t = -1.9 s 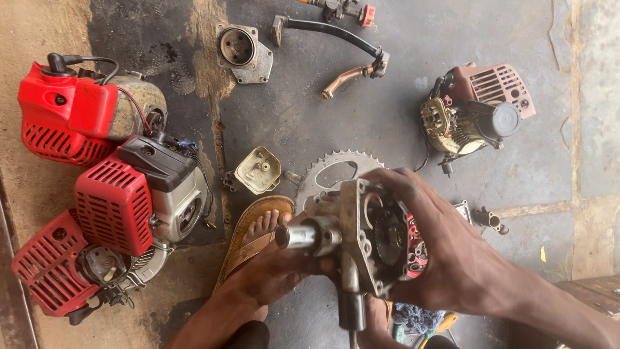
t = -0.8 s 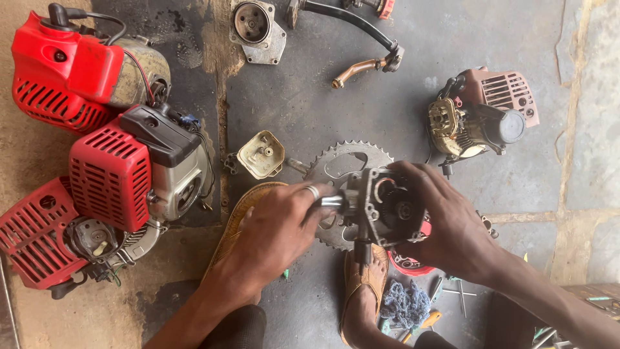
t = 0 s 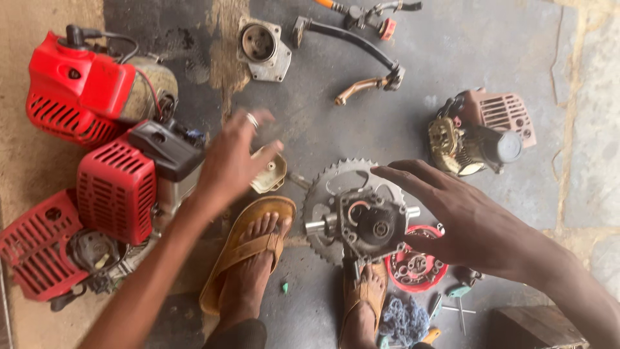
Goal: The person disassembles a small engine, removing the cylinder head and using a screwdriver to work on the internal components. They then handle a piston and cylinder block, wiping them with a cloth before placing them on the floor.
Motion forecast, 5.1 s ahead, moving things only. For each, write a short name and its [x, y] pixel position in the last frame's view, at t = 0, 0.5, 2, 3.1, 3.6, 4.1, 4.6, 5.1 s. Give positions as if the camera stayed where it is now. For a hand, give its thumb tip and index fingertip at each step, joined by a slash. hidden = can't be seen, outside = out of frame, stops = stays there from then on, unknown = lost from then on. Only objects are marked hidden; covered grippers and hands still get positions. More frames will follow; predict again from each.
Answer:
grey metal cover with round clutch drum: [263, 49] [275, 51] [427, 237] [466, 222] [436, 232] [410, 211] [397, 205] [409, 241]
left hand: [280, 149]/[268, 120] [257, 54]/[276, 8] [411, 256]/[425, 169] [425, 229]/[451, 175] [405, 196]/[414, 165] [379, 173]/[378, 158] [367, 167]/[365, 155] [369, 242]/[366, 226]
right hand: [396, 237]/[374, 164] [405, 197]/[392, 156] [467, 233]/[449, 180] [455, 268]/[466, 191] [430, 266]/[467, 173] [421, 231]/[432, 174] [415, 219]/[417, 165] [426, 277]/[424, 171]

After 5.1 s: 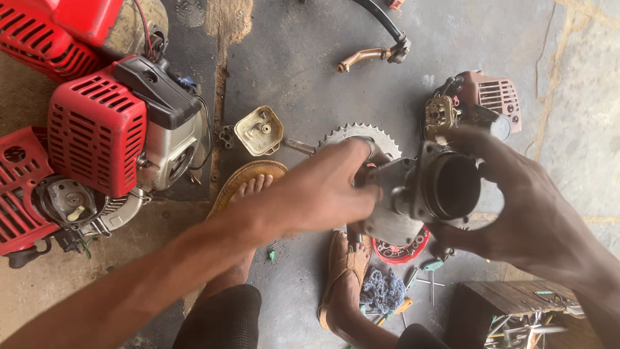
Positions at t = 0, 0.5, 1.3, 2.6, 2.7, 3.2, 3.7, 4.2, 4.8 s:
grey metal cover with round clutch drum: [424, 192] [435, 180] [398, 187] [395, 183] [397, 183] [400, 188] [396, 184] [394, 188] [396, 190]
left hand: [376, 198]/[370, 185] [403, 225]/[397, 193] [365, 238]/[382, 142] [397, 244]/[383, 150] [397, 242]/[386, 158] [398, 240]/[385, 154] [395, 236]/[383, 155] [392, 244]/[389, 147] [384, 246]/[386, 154]
right hand: [428, 234]/[439, 129] [437, 218]/[434, 146] [411, 218]/[389, 192] [397, 225]/[364, 198] [402, 226]/[362, 193] [402, 229]/[385, 142] [403, 217]/[385, 138] [400, 223]/[389, 144] [406, 226]/[403, 147]

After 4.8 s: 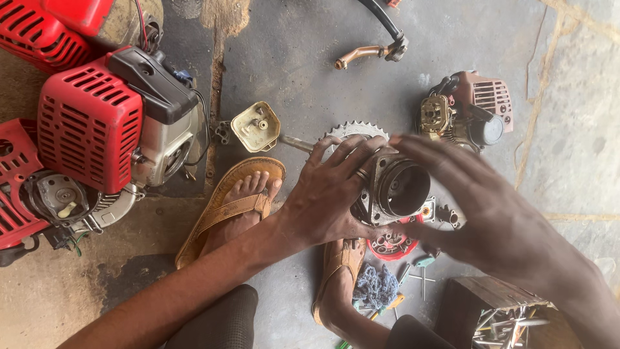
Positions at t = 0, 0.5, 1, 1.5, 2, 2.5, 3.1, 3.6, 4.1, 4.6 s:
grey metal cover with round clutch drum: [395, 188] [374, 211] [372, 216] [380, 209] [377, 199] [389, 187] [384, 191] [380, 195] [381, 195] [385, 187]
left hand: [381, 244]/[386, 153] [386, 237]/[384, 159] [387, 236]/[380, 151] [389, 242]/[382, 156] [391, 241]/[379, 165] [385, 238]/[377, 172] [387, 232]/[380, 167] [385, 234]/[381, 165] [380, 238]/[377, 170] [377, 252]/[380, 138]
right hand: [406, 225]/[404, 146] [357, 152]/[335, 107] [336, 147]/[310, 114] [332, 135]/[312, 120] [325, 115]/[304, 94] [344, 120]/[315, 93] [345, 148]/[327, 120] [328, 136]/[311, 107] [328, 134]/[307, 94] [462, 167]/[434, 132]

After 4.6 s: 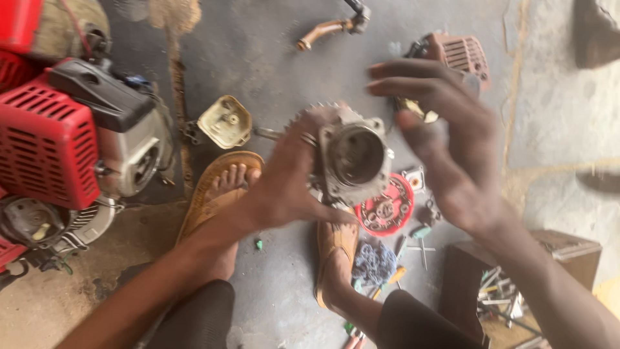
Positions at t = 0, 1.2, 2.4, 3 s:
grey metal cover with round clutch drum: [353, 158] [312, 141] [349, 158] [357, 162]
steel pliers with red handles: [356, 340] [353, 335] [405, 220] [436, 232]
left hand: [355, 224]/[340, 109] [299, 175]/[317, 85] [325, 195]/[329, 126] [332, 200]/[340, 131]
right hand: [404, 122]/[377, 91] [360, 314]/[377, 307] [393, 277]/[398, 249] [397, 274]/[414, 247]

